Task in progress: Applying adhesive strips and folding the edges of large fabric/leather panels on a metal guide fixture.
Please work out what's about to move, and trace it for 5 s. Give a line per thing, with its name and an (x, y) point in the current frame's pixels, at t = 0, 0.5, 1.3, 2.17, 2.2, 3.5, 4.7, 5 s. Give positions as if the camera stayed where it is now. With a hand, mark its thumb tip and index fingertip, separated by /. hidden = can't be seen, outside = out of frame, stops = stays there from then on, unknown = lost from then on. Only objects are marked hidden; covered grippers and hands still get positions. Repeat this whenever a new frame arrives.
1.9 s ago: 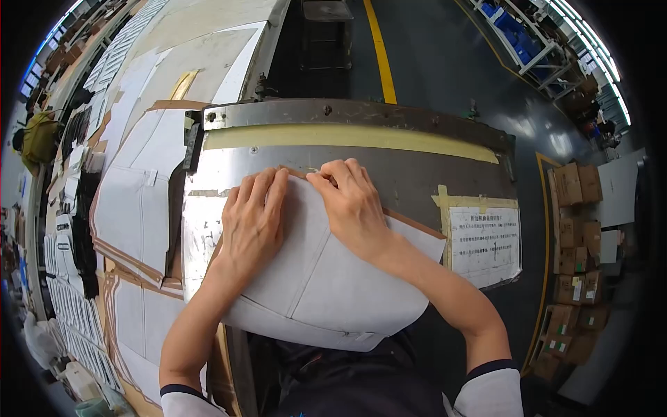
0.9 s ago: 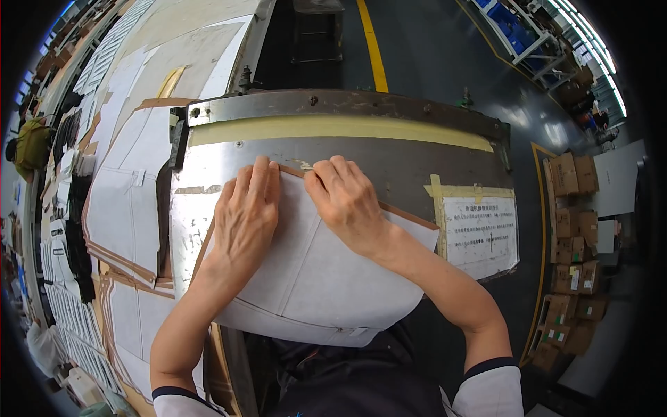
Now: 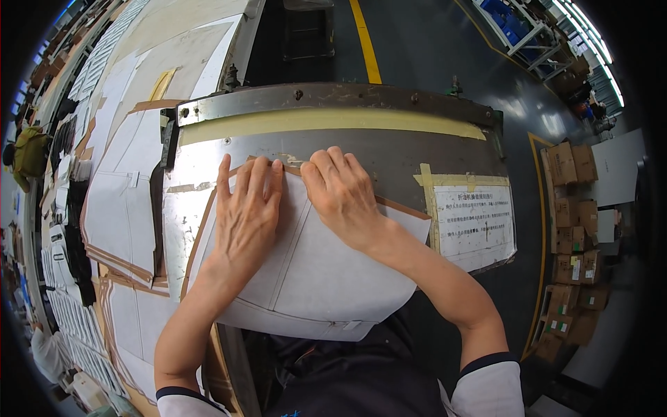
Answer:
tan leather panel with white backing: (305, 257) (305, 255) (308, 252) (310, 254) (309, 253) (297, 260) (278, 348) (267, 374)
left hand: (257, 205)/(277, 162) (272, 203)/(290, 166) (261, 208)/(302, 169) (261, 214)/(307, 172) (260, 215)/(306, 173) (266, 209)/(273, 183) (185, 300)/(183, 290) (170, 334)/(155, 326)
right hand: (314, 180)/(312, 177) (334, 195)/(329, 176) (335, 202)/(320, 178) (336, 196)/(323, 179) (335, 195)/(323, 179) (289, 184)/(266, 162) (337, 366)/(324, 372) (337, 387)/(322, 395)

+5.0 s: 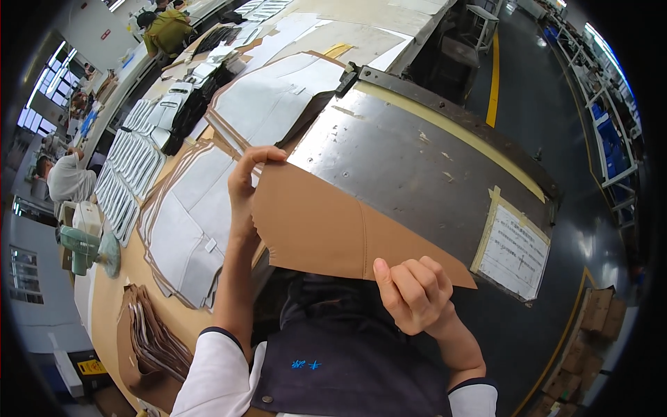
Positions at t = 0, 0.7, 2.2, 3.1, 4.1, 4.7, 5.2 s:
tan leather panel with white backing: (344, 231) (454, 183) (432, 198) (438, 202) (433, 195) stops
left hand: (283, 171)/(279, 157) (482, 176)/(506, 173) (427, 143)/(430, 122) (429, 130)/(431, 112) (425, 132)/(431, 114) (433, 135)/(434, 115) (438, 138)/(434, 113)
right hand: (388, 273)/(380, 264) (410, 271)/(408, 267) (445, 158)/(454, 140) (460, 158)/(475, 144) (466, 161)/(478, 147) unknown

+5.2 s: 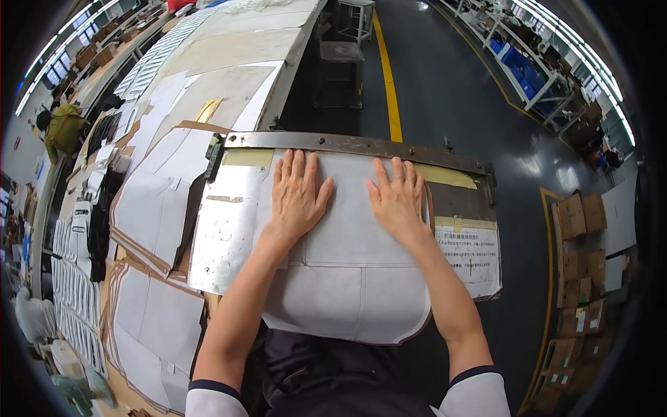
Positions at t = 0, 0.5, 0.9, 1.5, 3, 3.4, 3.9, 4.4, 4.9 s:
tan leather panel with white backing: (346, 245) (341, 244) (343, 242) (337, 239) (328, 276) (320, 272) (320, 271) (332, 274) (332, 276)
left hand: (328, 179)/(315, 152) (316, 183)/(305, 158) (317, 183)/(308, 157) (318, 191)/(313, 164) (288, 241)/(289, 218) (278, 236)/(276, 212) (281, 229)/(290, 199) (289, 235)/(305, 206) (289, 244)/(318, 217)
right hand: (368, 186)/(378, 160) (363, 191)/(377, 165) (366, 191)/(378, 165) (367, 199)/(382, 177) (309, 219)/(308, 202) (298, 218)/(285, 199) (329, 227)/(324, 208) (335, 225)/(334, 213) (337, 216)/(336, 211)

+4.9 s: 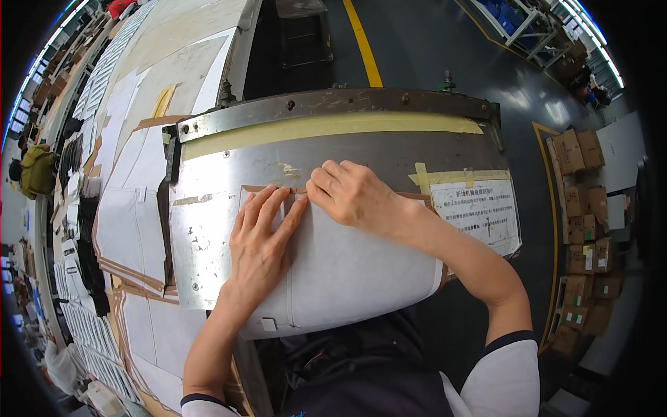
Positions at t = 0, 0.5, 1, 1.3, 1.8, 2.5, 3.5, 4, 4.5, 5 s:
left hand: (277, 234)/(304, 198) (280, 221)/(298, 184) (280, 223)/(309, 185) (288, 224)/(311, 186) (295, 224)/(314, 186) (313, 221)/(321, 191) (320, 224)/(333, 191) (275, 229)/(281, 205) (277, 219)/(292, 186) (293, 205)/(285, 178)
right hand: (326, 191)/(323, 186) (334, 195)/(332, 191) (332, 197)/(329, 191) (332, 199)/(329, 192) (349, 197)/(347, 191) (348, 199)/(346, 193) (366, 209)/(349, 191) (410, 214)/(398, 196) (327, 207)/(315, 189) (439, 303)/(449, 293)

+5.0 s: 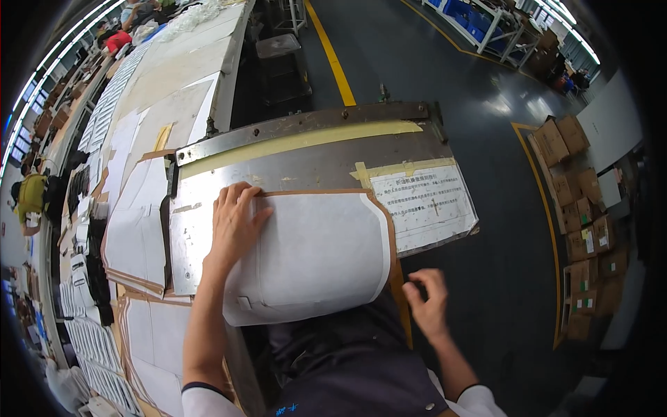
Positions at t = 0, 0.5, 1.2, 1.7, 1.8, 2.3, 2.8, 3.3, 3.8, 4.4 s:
tan leather panel with white backing: (311, 255) (333, 231) (313, 210) (313, 210) (311, 208) (270, 257) (266, 250) stops
left hand: (263, 208)/(255, 187) (238, 241)/(228, 239) (220, 303)/(218, 292) (247, 289)/(229, 270) (247, 285)/(223, 262) (179, 219)/(179, 205) (225, 222)/(222, 210) (243, 233)/(243, 215) stops
right hand: (405, 287)/(414, 276) (373, 168)/(371, 141) (341, 202)/(337, 187) (357, 175)/(357, 156) (345, 145)/(345, 128) (349, 270)/(359, 263) (269, 201)/(261, 186) (258, 206)/(259, 199) stops

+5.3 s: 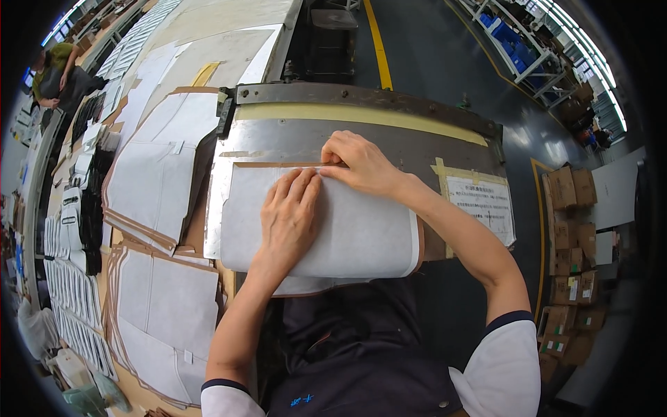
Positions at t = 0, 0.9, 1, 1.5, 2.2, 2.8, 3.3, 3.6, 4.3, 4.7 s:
left hand: (307, 199)/(317, 176) (307, 203)/(317, 179) (308, 202)/(318, 178) (312, 207)/(329, 179) (321, 210)/(339, 181) (320, 213)/(339, 188) (327, 232)/(344, 203) (327, 239)/(344, 207) (323, 239)/(341, 207) (287, 203)/(299, 173)
right hand: (326, 168)/(331, 160) (329, 167)/(324, 158) (336, 152)/(333, 143) (329, 167)/(335, 160) (339, 167)/(345, 164) (348, 170)/(356, 165) (337, 186)/(338, 177) (325, 187)/(326, 177) (323, 185)/(328, 180) (328, 189)/(325, 181)

